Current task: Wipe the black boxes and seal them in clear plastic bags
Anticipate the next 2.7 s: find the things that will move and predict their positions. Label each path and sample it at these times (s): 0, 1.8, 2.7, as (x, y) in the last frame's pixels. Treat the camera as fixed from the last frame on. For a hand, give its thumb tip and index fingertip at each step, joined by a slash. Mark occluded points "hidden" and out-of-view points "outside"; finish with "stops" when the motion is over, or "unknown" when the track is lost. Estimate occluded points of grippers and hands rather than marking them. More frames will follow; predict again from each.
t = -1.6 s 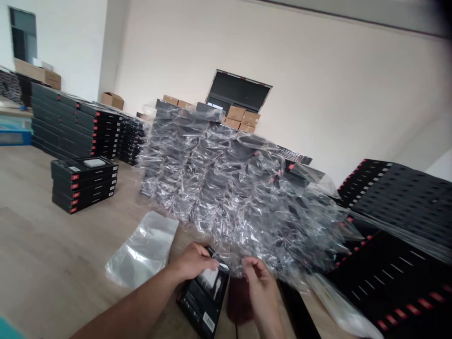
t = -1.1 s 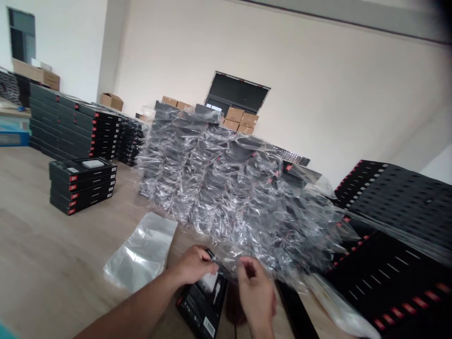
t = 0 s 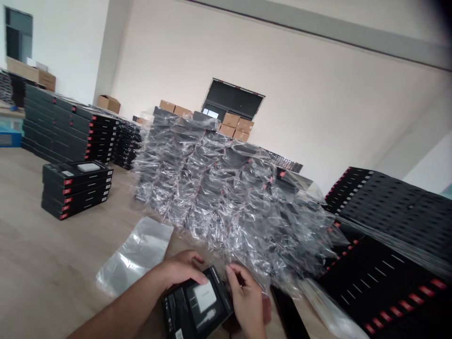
black charger box: (197, 304) (206, 276) (212, 278)
clear plastic bag: (225, 264) (215, 251) (217, 265)
left hand: (205, 282)/(205, 262) (205, 246)/(205, 239) (203, 279)/(204, 263)
right hand: (227, 268)/(226, 268) (233, 264)/(228, 264) (218, 287)/(216, 267)

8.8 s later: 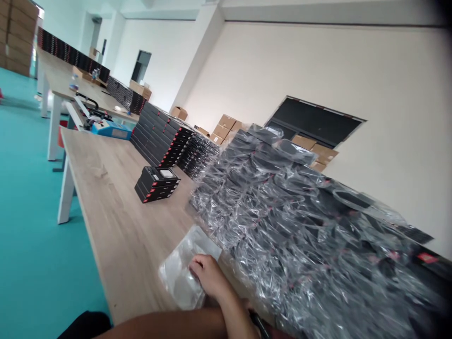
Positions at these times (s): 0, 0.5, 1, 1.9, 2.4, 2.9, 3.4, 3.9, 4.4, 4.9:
black charger box: hidden (256, 324) outside outside outside outside outside outside outside outside
clear plastic bag: (186, 266) (236, 270) outside outside (281, 333) outside outside outside outside outside
right hand: (191, 264)/(193, 275) (259, 261)/(255, 256) outside outside outside unknown

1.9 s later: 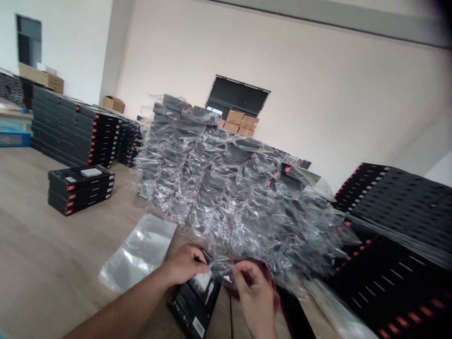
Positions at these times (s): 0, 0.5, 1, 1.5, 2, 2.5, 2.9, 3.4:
black charger box: (196, 299) (199, 298) (204, 300) (199, 304) (201, 304) (200, 301) (200, 300) (204, 286)
clear plastic bag: (222, 266) (222, 258) (225, 261) (228, 263) (226, 263) (225, 264) (225, 262) (222, 254)
left hand: (210, 269)/(208, 267) (210, 262)/(210, 266) (207, 281)/(209, 252) (209, 284)/(211, 266) (213, 284)/(214, 261) (209, 274)/(213, 264) (207, 269)/(211, 259) (205, 254)/(210, 244)
right hand: (234, 267)/(235, 268) (230, 269)/(233, 257) unknown

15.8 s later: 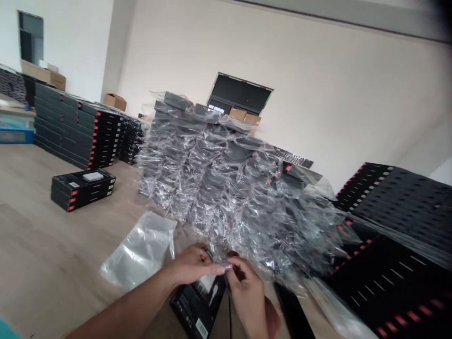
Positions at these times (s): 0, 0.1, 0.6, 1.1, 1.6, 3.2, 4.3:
black charger box: (199, 300) (197, 302) (201, 296) (209, 293) (201, 301) (204, 287) (218, 276)
clear plastic bag: (218, 254) (214, 253) (219, 254) (224, 259) (228, 264) (220, 254) (222, 261)
left hand: (220, 269)/(211, 272) (218, 275)/(213, 272) (212, 253)/(215, 265) (212, 274)/(214, 243) (208, 283)/(211, 258) (204, 254)/(207, 242) (208, 285)/(212, 263)
right hand: (230, 265)/(227, 261) (228, 263)/(224, 258) (230, 264)/(233, 252) unknown

